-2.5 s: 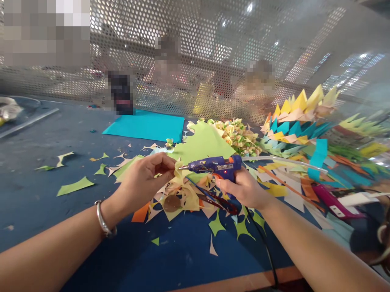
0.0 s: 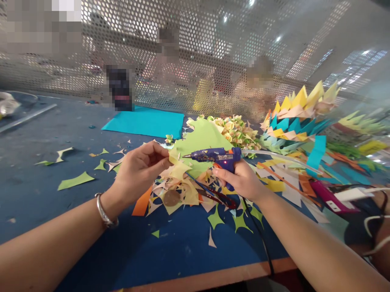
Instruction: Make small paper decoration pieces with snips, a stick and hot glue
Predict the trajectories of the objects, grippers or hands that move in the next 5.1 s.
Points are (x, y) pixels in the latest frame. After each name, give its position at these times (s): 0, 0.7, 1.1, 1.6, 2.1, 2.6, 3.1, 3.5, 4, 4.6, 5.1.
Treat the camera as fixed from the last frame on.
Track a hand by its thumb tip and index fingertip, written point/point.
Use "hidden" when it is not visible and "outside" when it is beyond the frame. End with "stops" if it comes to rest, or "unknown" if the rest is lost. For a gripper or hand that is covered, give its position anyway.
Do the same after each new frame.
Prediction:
blue hot glue gun: (219, 157) (210, 167) (207, 168) stops
small yellow paper flower: (174, 157) (171, 156) (171, 156) (173, 158) (177, 163) (179, 164) (179, 163) (179, 163) (178, 164) (184, 176) (186, 178)
left hand: (174, 160)/(170, 160) (171, 160)/(167, 159) (170, 161)/(168, 159) (170, 160)/(168, 160) (174, 166)/(171, 164) (176, 166)/(174, 165) (176, 165)/(174, 164) (175, 165)/(173, 164) (176, 166)/(173, 165) (176, 178)/(178, 178) (175, 180)/(180, 181)
right hand: (212, 170)/(224, 182) (211, 169)/(233, 179) (184, 186)/(182, 186) (179, 186)/(178, 186) (188, 184)/(189, 182) (190, 183)/(188, 183) (171, 202)/(170, 203) (164, 205)/(163, 207) (179, 196)/(175, 196) (197, 181)/(193, 184) (195, 186)/(192, 187)

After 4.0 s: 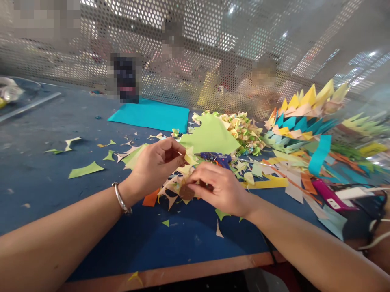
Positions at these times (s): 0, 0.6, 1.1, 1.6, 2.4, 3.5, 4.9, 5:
small yellow paper flower: (190, 156) (195, 168) (196, 170) (197, 173) (197, 172) (196, 164) stops
left hand: (187, 158)/(184, 157) (187, 170)/(189, 170) (185, 171)/(191, 173) (183, 174)/(192, 177) (189, 172)/(191, 173) (192, 165)/(192, 164) (192, 166)/(191, 166) (192, 164)/(189, 164)
right hand: (191, 187)/(187, 187) (209, 173)/(205, 176) (206, 178)/(203, 179) (205, 180)/(201, 180) (205, 174)/(203, 172) (205, 173)/(203, 161) (206, 170)/(204, 159) (205, 169)/(205, 158)

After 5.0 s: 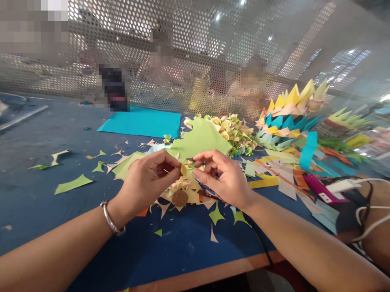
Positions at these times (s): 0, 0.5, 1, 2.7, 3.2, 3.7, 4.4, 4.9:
small yellow paper flower: (186, 169) (187, 169) (224, 131) hidden hidden hidden hidden hidden
pale pink paper piece: hidden hidden (172, 173) (172, 173) (167, 171) (168, 173) (158, 174) (162, 179)
left hand: (181, 171)/(179, 170) (180, 172)/(180, 177) (172, 161)/(173, 164) (151, 163)/(148, 158) (170, 167)/(166, 153) (170, 169)/(165, 167) (163, 150)/(162, 155) (169, 157)/(164, 158)
right hand: (194, 175)/(194, 164) (192, 175)/(194, 177) (223, 131)/(224, 135) unknown

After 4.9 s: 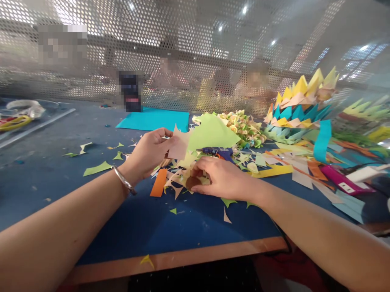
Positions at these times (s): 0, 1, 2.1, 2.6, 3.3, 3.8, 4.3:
brown cardboard circle template: (193, 183) (198, 163) (199, 160) (200, 162) (196, 156) (187, 147) (189, 148)
pale pink paper piece: (179, 144) (202, 151) (205, 145) (206, 148) (199, 142) (191, 135) (194, 135)
thin blue stick: (219, 175) (219, 175) (219, 175) (219, 175) (219, 175) (219, 175) (208, 168)
left hand: (182, 140)/(177, 142) (206, 155)/(206, 152) (205, 160)/(199, 134) (206, 162)/(204, 163) (201, 155)/(199, 158) (194, 144)/(192, 147) (195, 145)/(194, 147)
right hand: (193, 188)/(196, 180) (202, 162)/(206, 162) (202, 158)/(209, 159) (202, 158)/(207, 161) (206, 163)/(206, 157) (220, 172)/(225, 175) (230, 178)/(234, 179)

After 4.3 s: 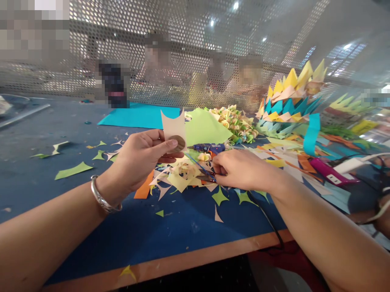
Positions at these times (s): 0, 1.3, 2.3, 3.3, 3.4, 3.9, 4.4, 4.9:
brown cardboard circle template: (177, 144) (185, 145) (186, 148) (182, 150) (181, 150) stops
pale pink paper piece: (174, 127) (181, 127) (180, 130) (182, 133) (184, 133) (189, 130) (192, 131) (194, 134)
red-handled thread snips: (214, 174) (201, 147) (199, 153) (196, 149) (195, 149) (197, 147) stops
thin blue stick: (199, 165) (197, 176) stops
left hand: (182, 141)/(181, 143) (189, 142)/(189, 148) (190, 145)/(190, 151) (186, 146)/(188, 150) (187, 147)/(186, 151) (188, 145)/(187, 148) (188, 146)/(188, 151) (189, 148)/(189, 153)
right hand: (222, 175)/(226, 176) (197, 151)/(201, 157) (202, 142)/(203, 162) (199, 146)/(205, 167) stops

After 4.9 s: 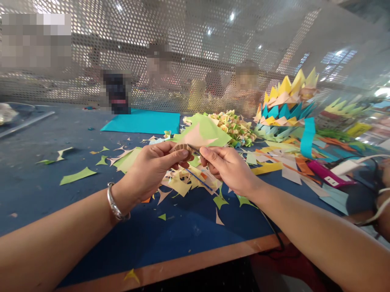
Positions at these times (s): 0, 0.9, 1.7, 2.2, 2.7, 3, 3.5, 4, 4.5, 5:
brown cardboard circle template: (183, 152) (181, 152) (182, 151) (182, 150) (185, 154) (185, 154) (186, 156) (188, 167) (189, 162) (188, 157)
pale pink paper piece: (194, 139) (193, 144) (193, 146) (192, 144) (193, 148) (191, 149) (187, 152) (188, 153) (189, 154) (186, 150)
red-handled thread snips: (197, 151) (197, 151) (197, 151) (198, 151) (198, 152) (198, 152) (197, 154) (204, 156) (207, 152) (199, 156)
left hand: (190, 152)/(190, 158) (190, 155)/(188, 160) (192, 155)/(193, 159) (191, 153)/(192, 156) (193, 157)/(192, 165) (194, 159)/(194, 165) (192, 162)/(191, 167) (199, 175)/(195, 183) (197, 162)/(192, 165) (194, 157)/(189, 161)
right hand: (202, 149)/(207, 168) (201, 148)/(207, 169) (201, 148)/(208, 168) (201, 147)/(205, 168) (200, 149)/(206, 169) (199, 149)/(207, 170) (200, 151)/(208, 171) (191, 167)/(197, 167) (198, 157)/(203, 164) (199, 156)/(206, 172)

